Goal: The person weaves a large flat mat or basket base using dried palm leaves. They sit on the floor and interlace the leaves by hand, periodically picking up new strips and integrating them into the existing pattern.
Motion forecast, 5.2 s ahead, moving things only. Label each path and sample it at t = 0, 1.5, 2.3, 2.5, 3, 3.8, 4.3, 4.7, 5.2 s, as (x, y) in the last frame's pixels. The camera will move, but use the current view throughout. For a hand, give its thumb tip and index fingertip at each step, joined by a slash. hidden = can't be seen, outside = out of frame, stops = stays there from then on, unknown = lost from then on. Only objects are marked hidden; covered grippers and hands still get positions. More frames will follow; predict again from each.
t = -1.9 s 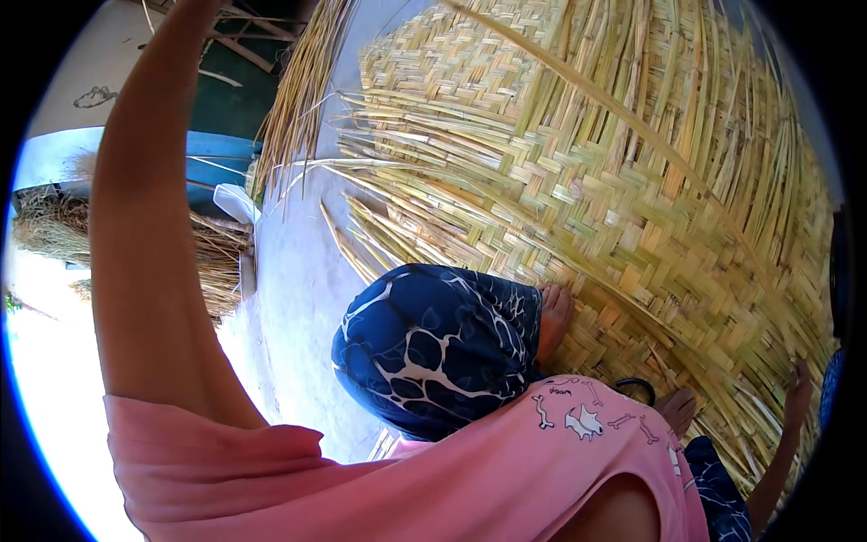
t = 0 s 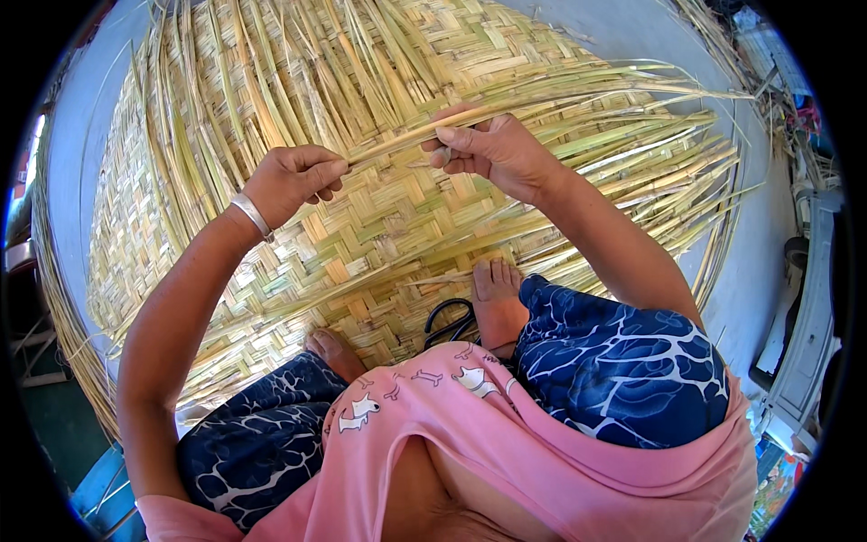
long flat dried reed strip: (413, 135) (439, 144) (405, 141) (400, 151) (403, 154) (430, 138) (410, 159) (405, 175) (405, 175)
left hand: (342, 163)/(342, 173) (392, 162)/(400, 169) (372, 184)/(364, 168) (348, 189)/(337, 184) (342, 196)/(340, 197) (325, 199)/(326, 215) (347, 204)/(344, 210) stops
right hand: (446, 130)/(435, 123) (439, 149)/(436, 142) (440, 127)/(438, 139) (451, 119)/(449, 137) (443, 129)/(438, 145) (529, 89)/(529, 95) (492, 121)/(484, 128) (463, 135)/(451, 136) (472, 131)/(460, 133)

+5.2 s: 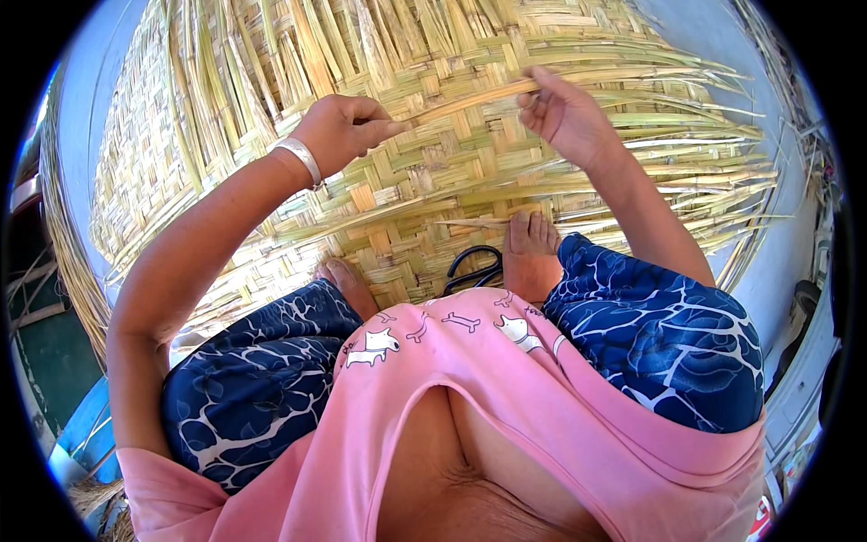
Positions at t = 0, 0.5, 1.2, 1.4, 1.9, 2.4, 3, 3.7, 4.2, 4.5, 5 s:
long flat dried reed strip: (461, 104) (456, 133) (480, 148) (487, 138) (474, 139) (464, 139) (460, 113) (483, 133) (481, 120) (456, 118) (458, 120)
left hand: (396, 128)/(381, 134) (443, 122)/(435, 158) (461, 145)/(464, 163) (473, 145)/(461, 153) (439, 173)/(408, 177) (383, 202)/(360, 205) (350, 199)/(341, 208) (424, 157)/(421, 201) (444, 127)/(446, 176) (429, 135)/(406, 144) (421, 147)/(396, 149)
right hand: (539, 75)/(525, 75) (483, 126)/(464, 114) (499, 132)/(486, 134) (504, 127)/(490, 129) (497, 124)/(483, 135) (565, 91)/(559, 93) (574, 69)/(560, 68) (509, 105)/(497, 104) (503, 99)/(481, 92) (477, 105)/(462, 109) (490, 112)/(479, 112)

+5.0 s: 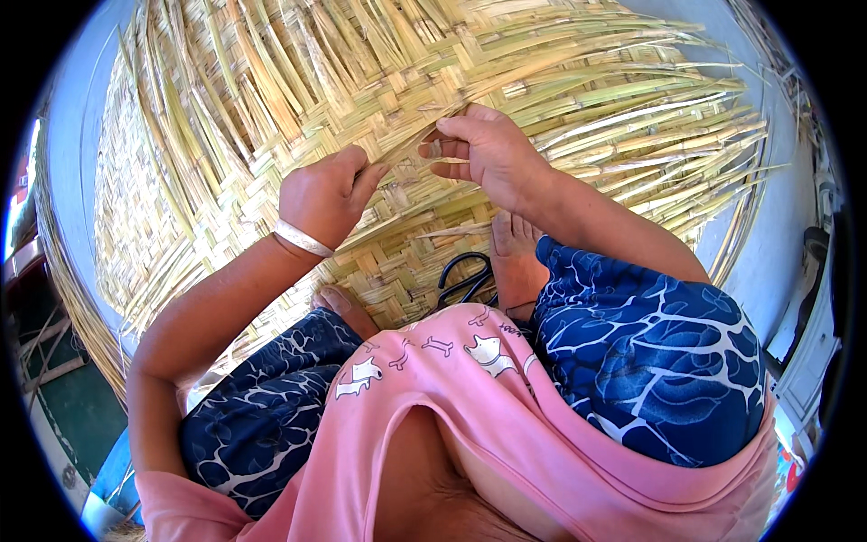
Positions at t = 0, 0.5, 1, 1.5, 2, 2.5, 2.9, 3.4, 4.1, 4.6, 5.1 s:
long flat dried reed strip: (413, 135) (434, 131) (431, 133) (447, 125) (451, 147) (455, 159) (438, 153) (432, 169) (451, 161) (489, 114) (439, 105)
left hand: (381, 170)/(358, 176) (384, 182)/(362, 192) (393, 166)/(376, 189) (387, 152)/(381, 192) (411, 182)/(410, 205) (389, 221)/(372, 243) (338, 243)/(334, 258) (333, 258)/(332, 268) (330, 274)/(305, 277) (306, 279)/(292, 276) (274, 262)/(266, 263)
right hand: (444, 120)/(434, 123) (470, 105)/(449, 112) (441, 130)/(431, 130) (439, 134)/(422, 126) (436, 149)/(429, 158) (489, 113)/(480, 120) (517, 76)/(504, 82) (507, 100)/(498, 104) (525, 79)/(522, 75) (587, 47)/(577, 44) (616, 39)/(609, 37)

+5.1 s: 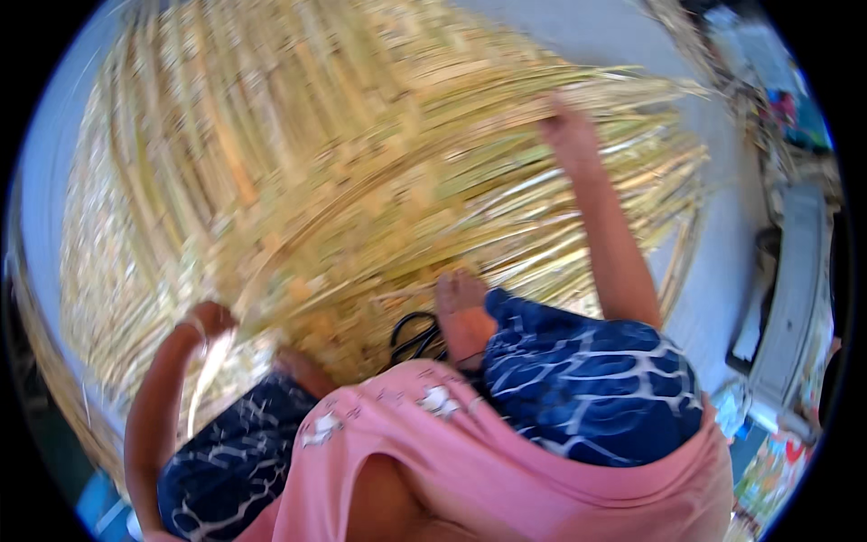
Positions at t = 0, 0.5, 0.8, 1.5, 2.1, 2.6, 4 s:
long flat dried reed strip: (386, 173) (131, 203) (173, 141) (207, 161) (213, 162) (221, 126) (223, 145)
left hand: (233, 321)/(226, 321) (139, 199)/(143, 201) (193, 150)/(197, 153) (236, 143)/(228, 158) (234, 149)/(213, 148) (236, 129)/(238, 134) (238, 137)/(255, 130)
right hand: (554, 97)/(547, 95) (476, 71)/(461, 85) (397, 61)/(403, 73) (306, 86)/(317, 79) (299, 85)/(313, 82) (287, 94)/(298, 92) (226, 28)/(230, 34)

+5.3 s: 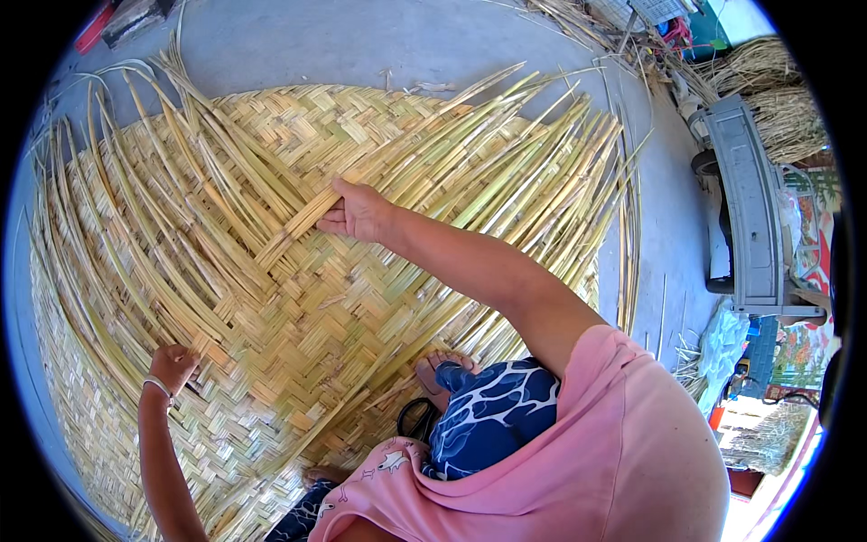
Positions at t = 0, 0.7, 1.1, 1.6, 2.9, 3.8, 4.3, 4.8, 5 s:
long flat dried reed strip: (312, 213) (260, 248) (255, 258) (264, 267) (278, 215) stops
left hand: (194, 353)/(194, 361) (198, 335)/(191, 338) (202, 329)/(200, 342) (207, 338)/(203, 349) (280, 218)/(268, 221) (268, 222)/(252, 225) (259, 226)/(245, 218) (270, 220)/(253, 214) (261, 216)/(250, 205)
right hand: (334, 170)/(317, 186) (352, 158)/(349, 159) (360, 145)/(354, 145) (349, 178)/(346, 179) (264, 163)/(268, 171) (273, 171)/(275, 170) (254, 178)/(261, 170) (248, 185)/(266, 181) (250, 193)/(255, 177)

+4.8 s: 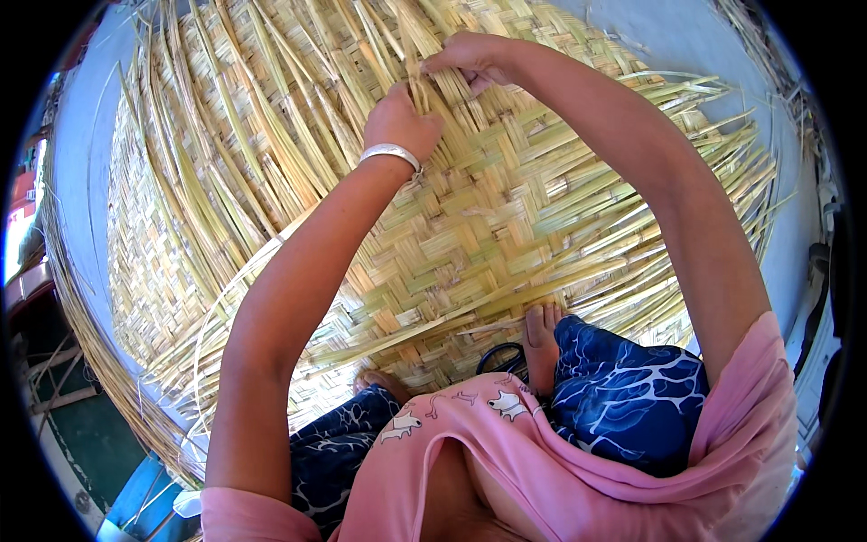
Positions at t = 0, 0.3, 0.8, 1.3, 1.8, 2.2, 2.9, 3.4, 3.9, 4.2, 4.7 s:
long flat dried reed strip: (461, 112) (461, 112) (461, 112) (461, 112) (503, 108) (509, 110) (480, 124) (417, 136) (417, 136) (394, 159) (368, 178)
left hand: (430, 116)/(409, 103) (418, 108)/(406, 93) (423, 120)/(417, 102) (427, 129)/(425, 111) (429, 125)/(430, 112) (445, 176)/(436, 141) (439, 178)/(436, 144) (322, 197)/(317, 176) (230, 298)/(242, 301) (188, 304)/(202, 301) (188, 298)/(189, 298)
right hand: (415, 71)/(432, 74) (417, 80)/(421, 67) outside/(343, 4) (414, 11)/(416, 10) (561, 78)/(555, 77) (560, 78)/(563, 82) (520, 136)/(506, 131) (495, 126)/(481, 118) (510, 132)/(485, 111) (526, 127)/(495, 106) (517, 143)/(511, 107)

